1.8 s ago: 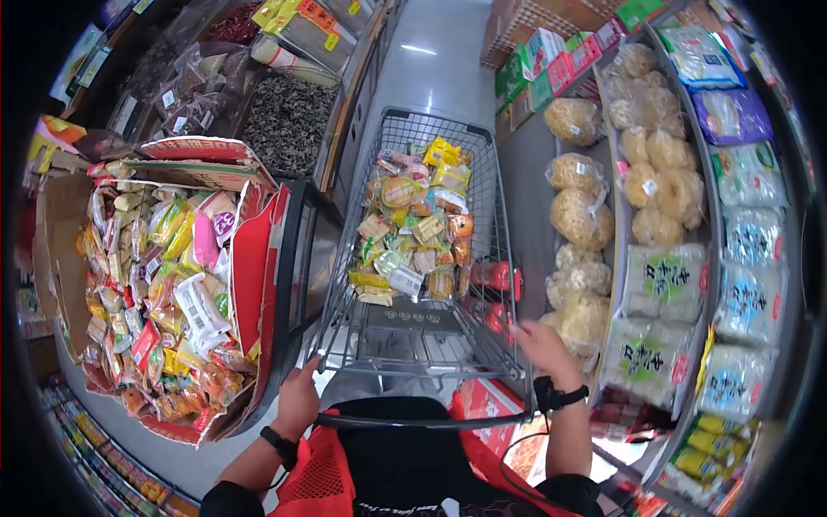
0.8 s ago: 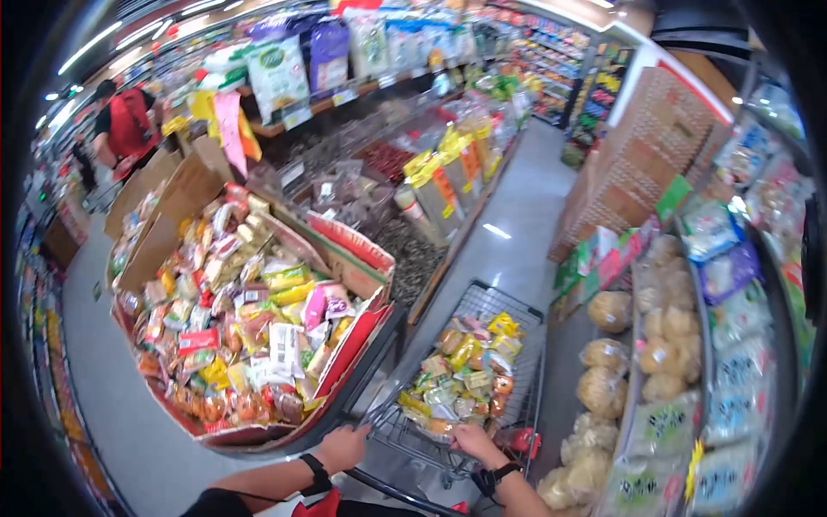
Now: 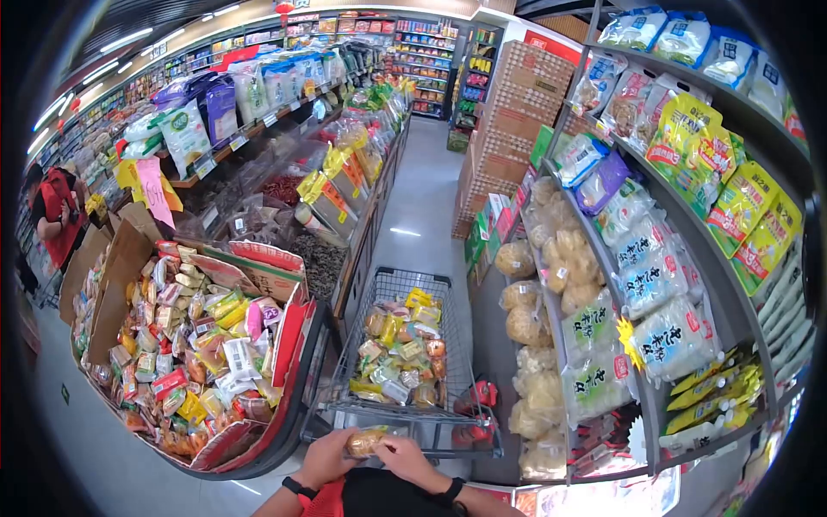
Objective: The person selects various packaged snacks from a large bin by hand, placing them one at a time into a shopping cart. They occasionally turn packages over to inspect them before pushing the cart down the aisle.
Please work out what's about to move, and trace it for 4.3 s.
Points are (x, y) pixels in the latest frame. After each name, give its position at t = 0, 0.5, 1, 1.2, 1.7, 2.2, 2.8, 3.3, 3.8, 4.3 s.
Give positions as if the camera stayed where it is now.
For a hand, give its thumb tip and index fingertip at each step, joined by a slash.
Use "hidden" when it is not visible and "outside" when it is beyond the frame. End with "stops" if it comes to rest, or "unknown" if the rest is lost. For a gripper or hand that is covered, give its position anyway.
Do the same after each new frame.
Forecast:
grey wire shopping cart: (401, 355) (409, 353) (418, 365) (419, 367) (426, 364) (417, 362) (405, 347) (401, 339) (403, 338) (411, 336)
golden pastry in clear wrapper: (366, 442) (222, 352) stops
left hand: (361, 457)/(355, 430) (251, 363)/(260, 356) (360, 430)/(359, 427) (359, 428)/(361, 426) (361, 429)/(362, 428) (359, 429)/(360, 428) (348, 429)/(352, 427) (352, 422)/(349, 423) (343, 417)/(345, 417) (345, 415)/(346, 415)
right hand: (377, 444)/(382, 449) (387, 444)/(386, 440) (576, 410)/(599, 364) (624, 473)/(666, 443) (625, 473)/(663, 449) (600, 477)/(635, 461) (468, 338)/(465, 325) (418, 380)/(416, 381) (382, 396)/(384, 399) (392, 395)/(393, 397)

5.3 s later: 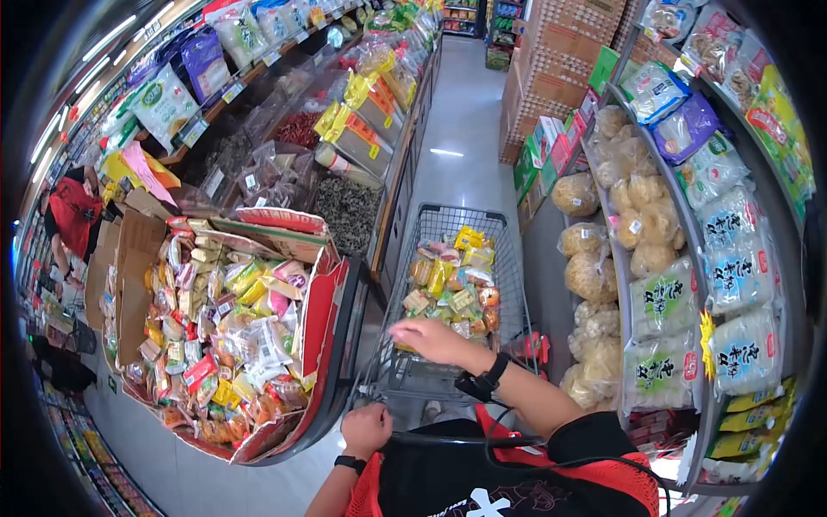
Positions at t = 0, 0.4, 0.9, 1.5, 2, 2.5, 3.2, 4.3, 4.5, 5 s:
grey wire shopping cart: (452, 304) (453, 301) (441, 293) (444, 295) (466, 300) (466, 306) (454, 310) (427, 288) (428, 284) (430, 303)
yellow snack packet: (411, 345) (411, 345) (411, 345) (415, 342) (433, 337) (362, 368) (291, 305) stops
white and pink barcode packet: (444, 346) (444, 346) (444, 346) (444, 346) (444, 346) (444, 346) (444, 346) (438, 347) (440, 343) (419, 337)
left hand: (386, 412)/(384, 412) (387, 408)/(385, 410) (380, 410)/(380, 411) (380, 410)/(381, 410) (389, 390)/(391, 393) (363, 359)/(368, 353) (352, 394)/(355, 392) (377, 409)/(379, 403) stops
right hand: (401, 337)/(394, 334) (476, 343)/(475, 348) (429, 339)/(430, 336) (427, 340)/(427, 341) (452, 341)/(454, 349) (416, 400)/(423, 399) (418, 422)/(418, 419) (441, 350)/(447, 330) (443, 345)/(448, 331) (417, 335)/(423, 324)

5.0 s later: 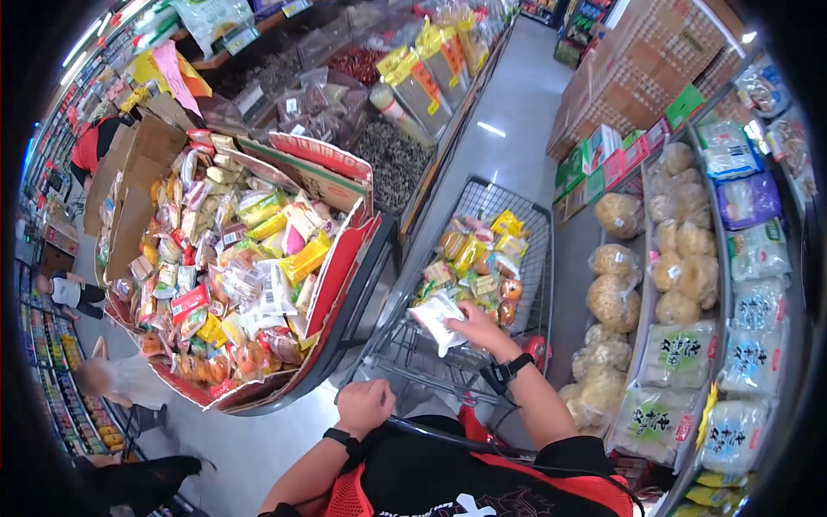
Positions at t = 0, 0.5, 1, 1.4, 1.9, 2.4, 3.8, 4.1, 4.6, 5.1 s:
grey wire shopping cart: (472, 295) (494, 305) (489, 301) (476, 275) (457, 274) (481, 304) (473, 299) (475, 298) (483, 279) (471, 272)
white and pink barcode packet: (438, 319) (292, 283) stops
beige cake packet: (485, 286) (485, 286) (485, 286) (484, 285) (476, 303) (363, 253) (304, 231) stops
left hand: (387, 391)/(384, 392) (393, 392)/(389, 388) (395, 394)/(390, 393) (402, 399)/(394, 407) (402, 397)/(393, 406) (405, 406)/(393, 406) (404, 396)/(397, 397) (404, 395)/(398, 395) (399, 392)/(398, 394) (395, 395)/(396, 395)
right hand: (444, 323)/(451, 311) (403, 334)/(396, 317) (507, 342)/(506, 345) (480, 303)/(484, 285) (479, 303)/(481, 294) (409, 292)/(399, 259) (483, 346)/(481, 347) (481, 344)/(482, 345) (470, 324)/(471, 316) (445, 312)/(446, 312)

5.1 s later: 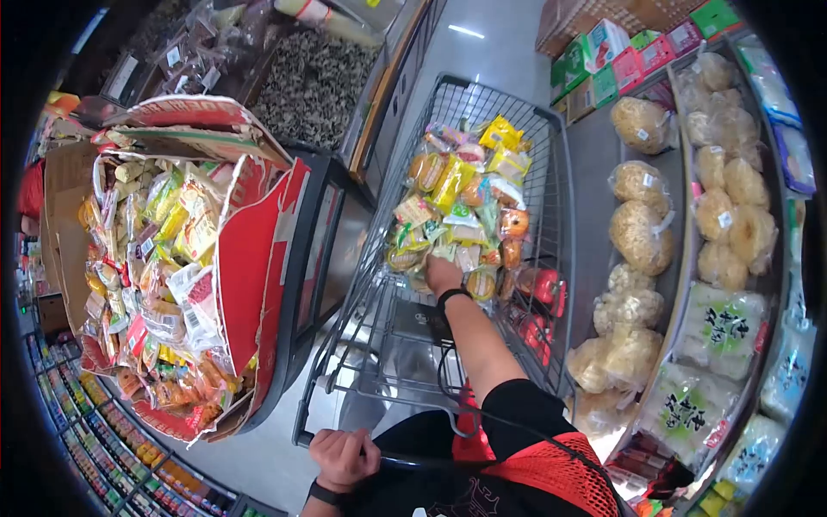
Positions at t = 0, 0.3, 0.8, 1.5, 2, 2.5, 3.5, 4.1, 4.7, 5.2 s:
grey wire shopping cart: (452, 246) (451, 283) (447, 315) (453, 257) (455, 228) (471, 220) (437, 273) (355, 420) (460, 301) (484, 248)
small pale green packet: (421, 274) (386, 285) hidden hidden hidden hidden hidden hidden hidden hidden
pale cake in clear wrapper: hidden hidden hidden (467, 256) (467, 256) (467, 249) (407, 289) (83, 344) hidden hidden
left hand: (363, 437)/(365, 438) (367, 440)/(363, 446) (366, 442)/(360, 445) (368, 431)/(363, 437) (328, 402)/(313, 378) (327, 389)/(324, 367) (330, 399)/(318, 374) (89, 355)/(99, 356) (326, 458)/(333, 448) (339, 417)/(344, 408)
right hand: (429, 268)/(430, 266) (396, 300)/(406, 291) (294, 378)/(270, 332) (459, 293)/(461, 291) (437, 286)/(437, 284) (452, 252)/(452, 253) (426, 301)/(424, 280) (277, 467)/(277, 456) (410, 391)/(400, 390) (493, 276)/(502, 281)

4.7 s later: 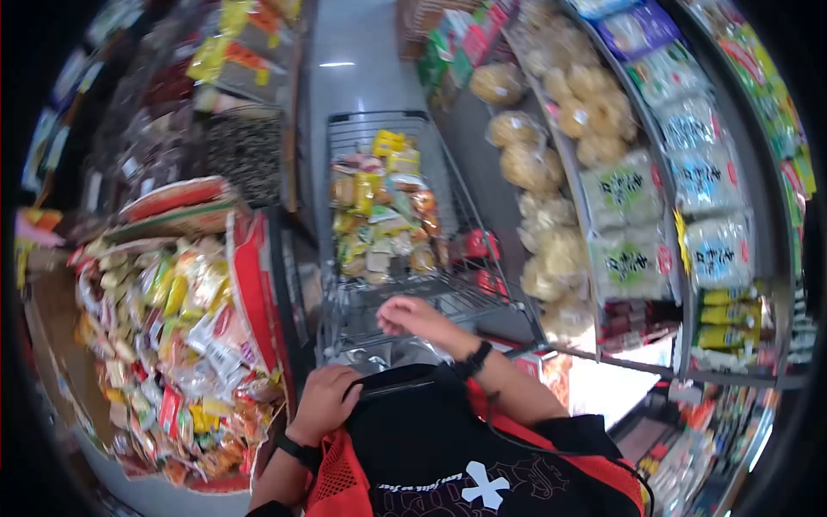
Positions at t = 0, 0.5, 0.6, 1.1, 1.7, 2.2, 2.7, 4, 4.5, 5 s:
grey wire shopping cart: (388, 239) (401, 220) (398, 215) (383, 225) (388, 232) (388, 232) (398, 221) (378, 223) (387, 226) (395, 220)
round cake in yellow-green wrapper: (423, 260) (423, 260) (420, 259) (419, 257) (253, 374) hidden hidden (175, 302) stops
left hand: (353, 387)/(354, 375) (353, 370)/(353, 361) (350, 365)/(351, 357) (347, 363)/(347, 355) (232, 404)/(232, 387) (218, 342)/(225, 331) (340, 331)/(335, 325) (337, 347)/(328, 340) (337, 336)/(334, 330) (336, 323)/(334, 320)
right hand: (385, 310)/(380, 316) (425, 247)/(434, 248) (420, 253)/(431, 249) (409, 251)/(417, 241) (270, 421)/(234, 367) (415, 303)/(408, 284) (443, 233)/(443, 226) (303, 320)/(294, 308) (438, 224)/(435, 225) (417, 204)/(424, 186)

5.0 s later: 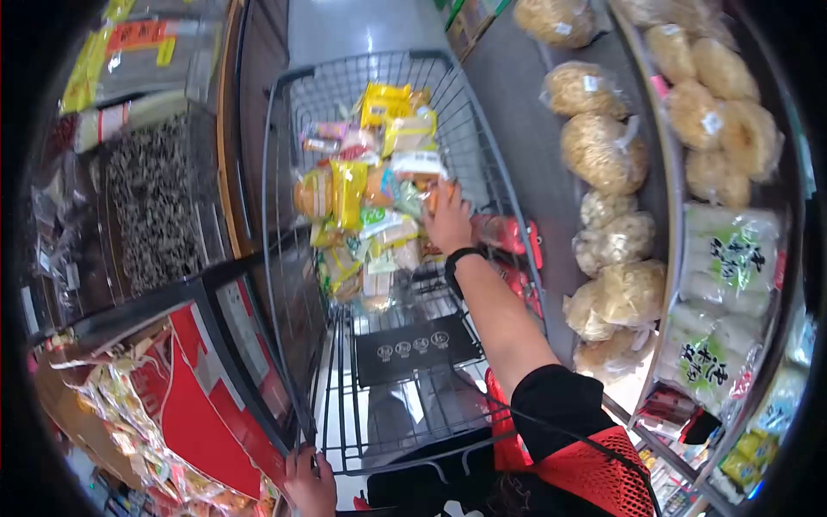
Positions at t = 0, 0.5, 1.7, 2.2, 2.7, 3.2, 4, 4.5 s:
grey wire shopping cart: (394, 258) (362, 272) (338, 395) (372, 306) (393, 268) (385, 284) (367, 310) (361, 304)
orange bun in clear wrapper: (441, 199) (393, 341) outside hidden hidden hidden hidden hidden
small dark snack packet: hidden hidden hidden hidden (458, 240) (454, 263) hidden hidden
left hand: (318, 456)/(316, 451) (316, 470)/(304, 456) outside (359, 516)/(354, 505) (346, 489)/(345, 481) (346, 495)/(343, 490) outside/(367, 516) outside
right hand: (432, 214)/(444, 185) (388, 364)/(380, 322) outside (371, 485)/(366, 473) (450, 269)/(455, 249) (446, 294)/(457, 287) outside (437, 434)/(431, 428)

